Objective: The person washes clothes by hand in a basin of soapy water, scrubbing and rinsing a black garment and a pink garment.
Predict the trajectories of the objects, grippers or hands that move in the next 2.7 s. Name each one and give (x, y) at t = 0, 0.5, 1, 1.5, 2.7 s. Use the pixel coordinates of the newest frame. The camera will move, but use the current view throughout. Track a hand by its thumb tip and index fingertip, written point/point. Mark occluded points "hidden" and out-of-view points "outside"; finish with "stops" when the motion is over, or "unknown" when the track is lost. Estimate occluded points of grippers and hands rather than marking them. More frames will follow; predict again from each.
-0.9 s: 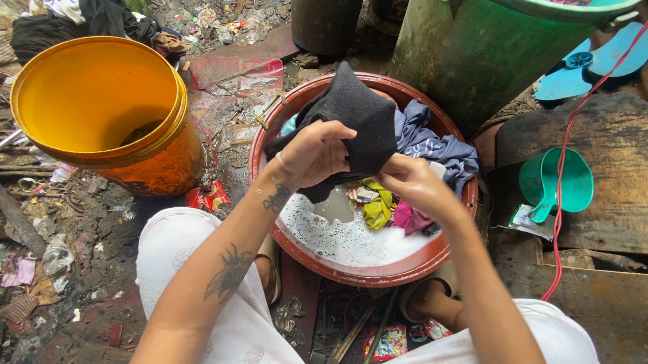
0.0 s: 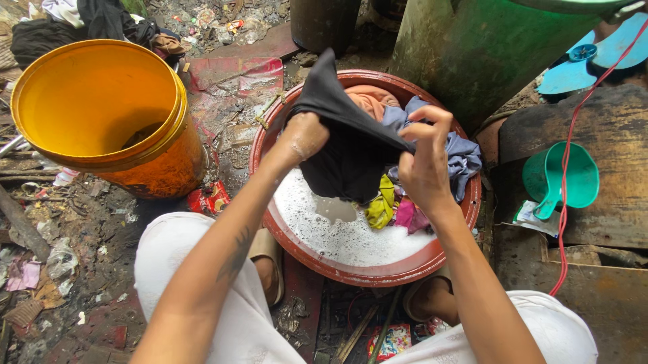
black garment: (346, 136) (344, 179) (366, 171) (319, 163) (344, 195)
left hand: (320, 132)/(319, 134) (297, 167)/(302, 166) (391, 185)/(393, 179) (337, 156)/(342, 152) (367, 176)/(377, 155)
right hand: (409, 151)/(405, 143) (411, 171)/(394, 152) (324, 188)/(317, 184) (425, 174)/(426, 155) (376, 150)/(373, 131)

